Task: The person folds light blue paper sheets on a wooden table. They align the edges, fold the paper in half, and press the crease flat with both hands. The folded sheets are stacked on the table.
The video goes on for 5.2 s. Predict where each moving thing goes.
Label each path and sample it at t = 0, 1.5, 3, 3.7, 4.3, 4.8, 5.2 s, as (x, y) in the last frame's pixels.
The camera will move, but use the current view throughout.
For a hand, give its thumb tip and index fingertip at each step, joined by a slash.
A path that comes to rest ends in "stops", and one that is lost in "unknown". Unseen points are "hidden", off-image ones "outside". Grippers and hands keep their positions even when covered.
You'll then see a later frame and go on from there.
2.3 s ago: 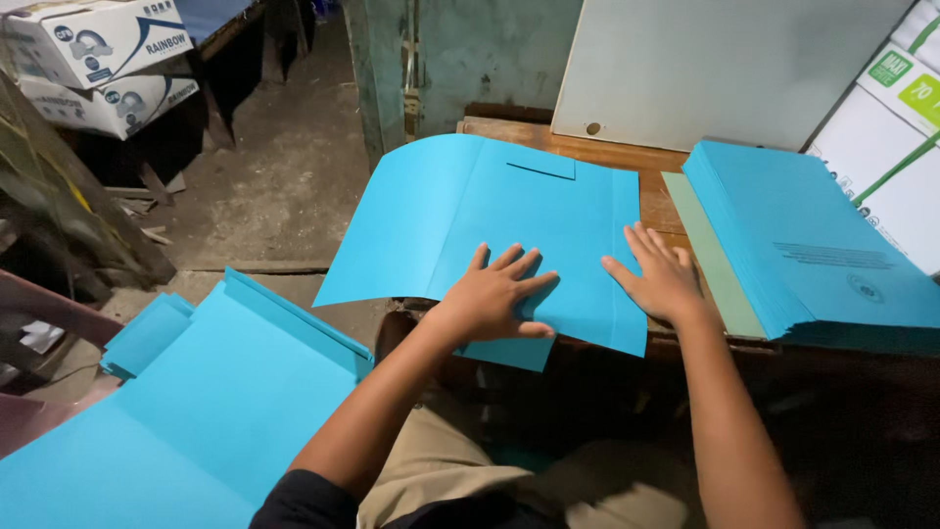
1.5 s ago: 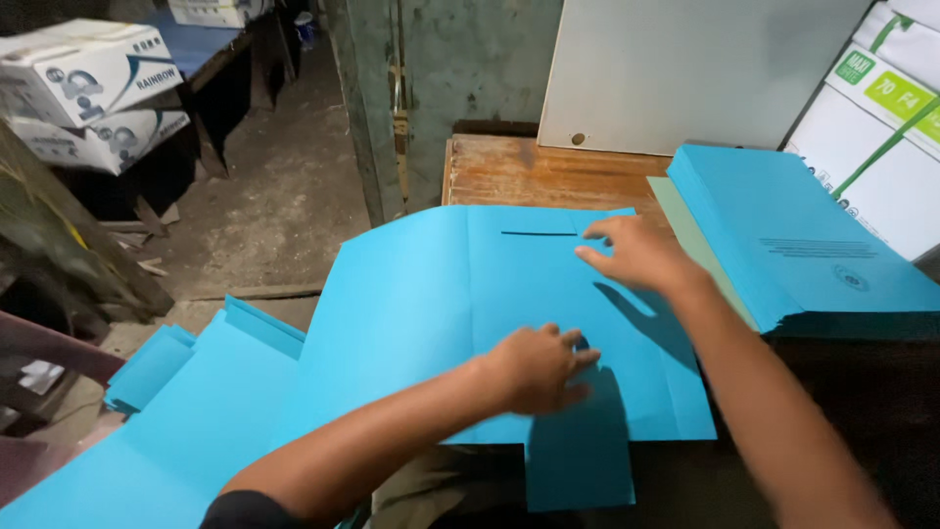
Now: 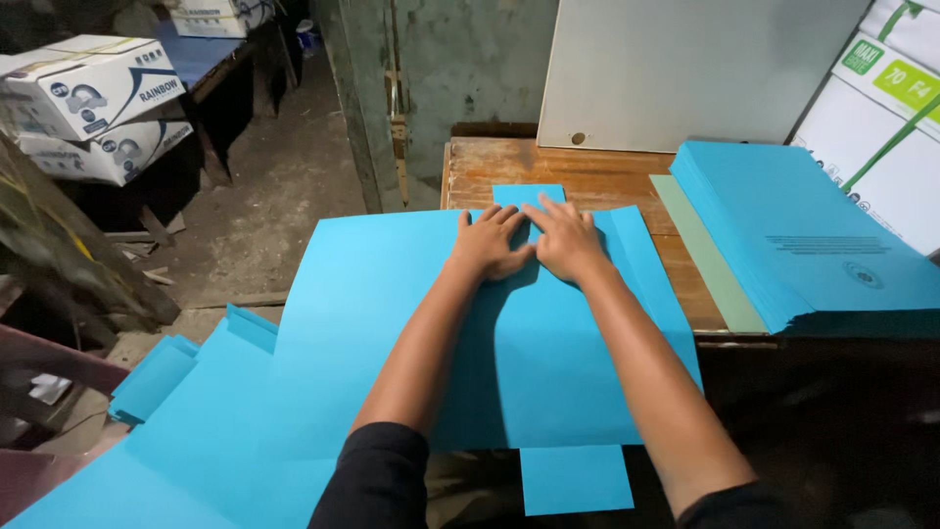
light blue paper folder: (477, 331) (484, 332) (491, 259) (492, 267) (493, 261) (343, 315) (132, 496)
left hand: (534, 245)/(525, 218) (538, 238)/(502, 208) (576, 282)/(555, 239) (555, 365)/(561, 301) (405, 275)/(365, 282) (225, 402)/(128, 382) outside
right hand: (550, 236)/(521, 208) (547, 233)/(571, 207) (589, 257)/(612, 241) (588, 314)/(613, 273) (618, 287)/(650, 272) (523, 243)/(526, 222) (313, 329)/(296, 308)

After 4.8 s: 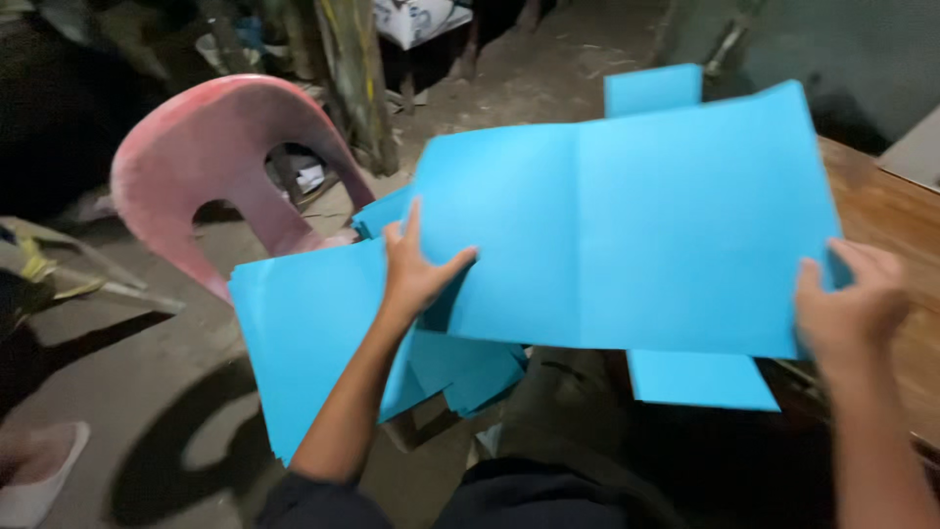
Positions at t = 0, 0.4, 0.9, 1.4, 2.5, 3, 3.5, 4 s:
light blue paper folder: (602, 235) (391, 280) (467, 262) stops
light blue paper folder: outside outside outside outside (823, 258) (823, 265) (834, 226) (791, 245)
left hand: (472, 253)/(414, 199) (340, 339)/(265, 311) (428, 303)/(397, 269) (844, 326)/(894, 273) (843, 363)/(824, 325) (920, 351)/outside (783, 260)/(779, 229) (804, 277)/(785, 227)
right hand: (813, 261)/(834, 240) (541, 234)/(538, 208) (500, 250)/(505, 230) (886, 294)/(916, 271) outside outside (914, 331)/outside (923, 319)/outside

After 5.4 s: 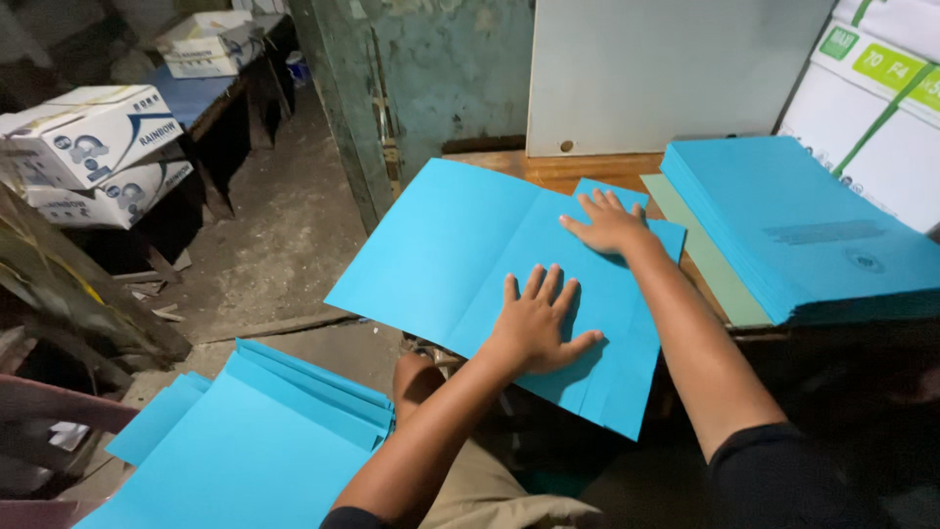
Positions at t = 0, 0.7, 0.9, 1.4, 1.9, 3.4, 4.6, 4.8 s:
light blue paper folder: (499, 272) (500, 279) (500, 275) (500, 272) (505, 272) (486, 285) (476, 265) (471, 263)
left hand: (600, 334)/(576, 282) (601, 332)/(574, 284) (601, 332)/(574, 282) (599, 328)/(574, 281) (590, 326)/(558, 281) (599, 319)/(578, 275) (554, 279)/(557, 268) (546, 303)/(548, 278)
right hand: (559, 217)/(581, 197) (570, 223)/(600, 205) (588, 236)/(621, 217) (661, 262)/(685, 254) (639, 270)/(685, 250) (608, 322)/(627, 285) (599, 311)/(606, 282) (596, 310)/(605, 281)

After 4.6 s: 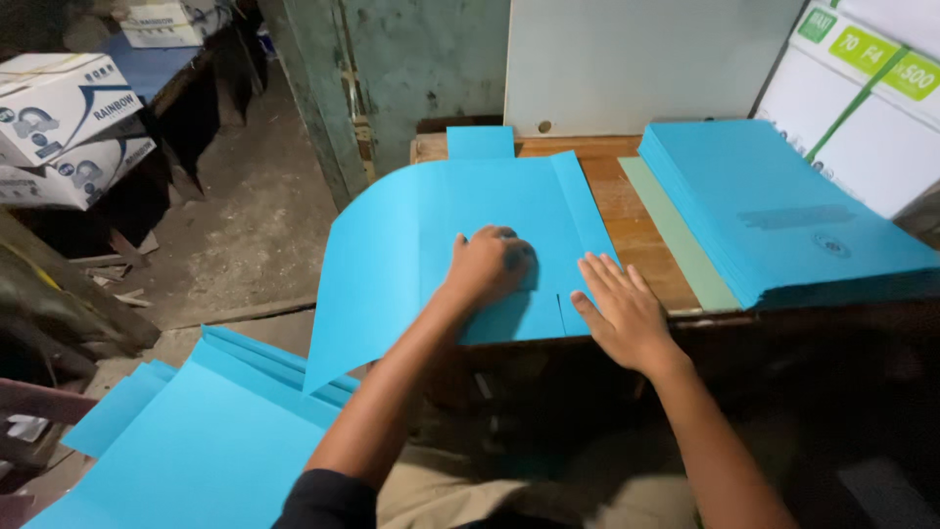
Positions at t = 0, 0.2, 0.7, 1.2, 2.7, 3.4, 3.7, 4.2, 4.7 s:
light blue paper folder: (448, 250) (444, 248) (438, 257) (436, 262) (461, 264) (388, 293) (98, 433) outside (250, 435)
left hand: (528, 264)/(532, 252) (519, 289)/(522, 263) (524, 362)/(538, 284) (545, 356)/(538, 286) (398, 281)/(375, 301) (261, 338)/(243, 335) outside outside (223, 447)/(197, 429)
right hand: (571, 297)/(579, 267) (568, 296)/(578, 266) (545, 343)/(580, 265) (546, 347)/(580, 267) (579, 247)/(611, 236) (548, 233)/(563, 219) (379, 252)/(375, 243) (275, 390)/(271, 387) (241, 378)/(241, 349)

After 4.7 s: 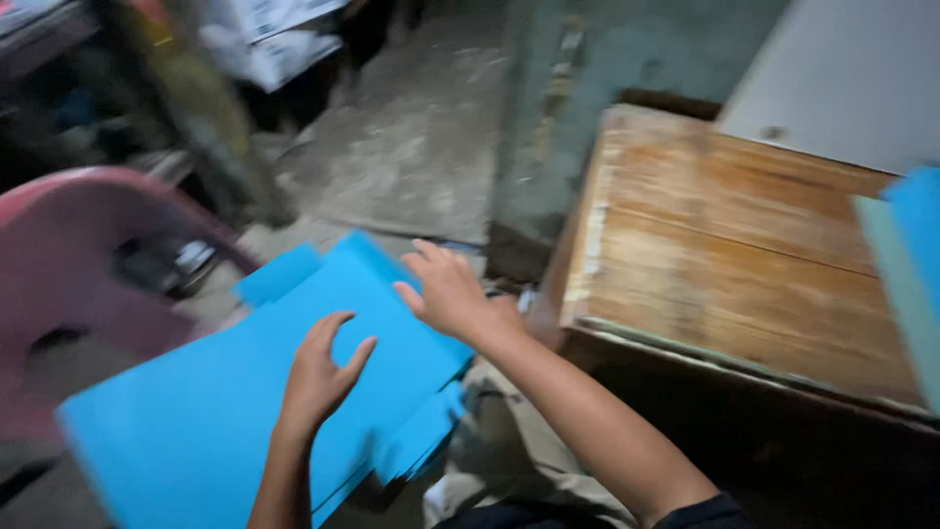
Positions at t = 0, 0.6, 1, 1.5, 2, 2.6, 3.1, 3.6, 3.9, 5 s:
light blue paper folder: (922, 228) outside outside (750, 212) (745, 209) (769, 226) (714, 239) (682, 250) (687, 244) (679, 251)
left hand: (373, 340)/(354, 316) (768, 307)/(764, 275) (762, 300)/(765, 263) (738, 287)/(712, 271) (711, 271)/(693, 252) (750, 209)/(753, 215) (665, 198)/(691, 135) (731, 294)/(734, 260) (820, 342)/(801, 282) (836, 315)/(839, 245)
right hand: (399, 287)/(404, 260) (915, 290)/outside outside (871, 283)/(864, 277) (867, 278)/(878, 273) (851, 292)/(870, 280) (830, 309)/(863, 286) (845, 287)/(879, 278) (907, 273)/(920, 267) (903, 273)/(909, 265)

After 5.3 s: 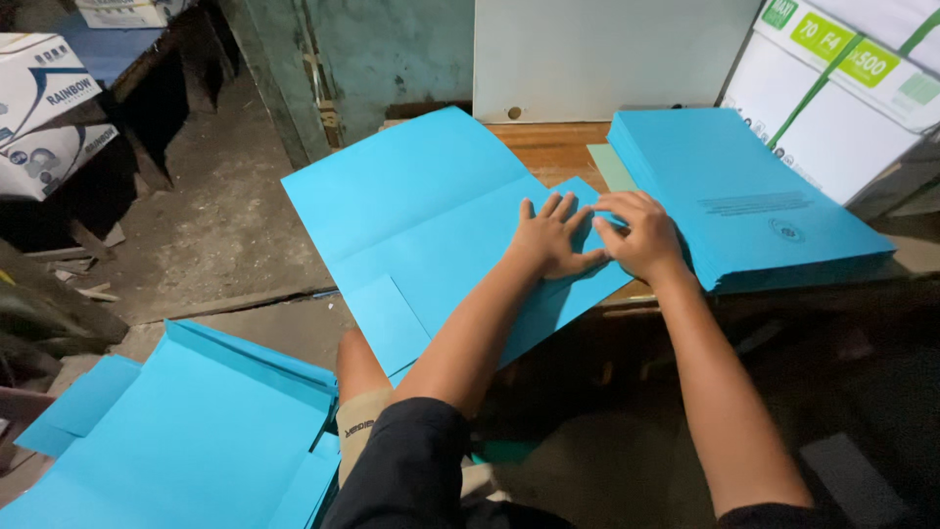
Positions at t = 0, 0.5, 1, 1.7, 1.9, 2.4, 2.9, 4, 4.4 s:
light blue paper folder: (448, 235) (444, 232) (440, 234) (445, 249) (445, 245) (446, 244) (441, 247) (350, 266) (375, 266)
left hand: (608, 254)/(589, 209) (606, 253)/(570, 201) (531, 297)/(526, 254) (433, 341)/(419, 329) (416, 346)/(389, 347) (392, 381)/(372, 325) (398, 387)/(375, 328) (456, 340)/(464, 284) (485, 343)/(504, 276)
right hand: (594, 219)/(593, 208) (595, 232)/(587, 232) (586, 243)/(594, 229) (597, 251)/(607, 244) (600, 251)/(608, 245) (602, 251)/(610, 247) (603, 251)/(610, 245) (527, 286)/(523, 264) (492, 260)/(479, 248)

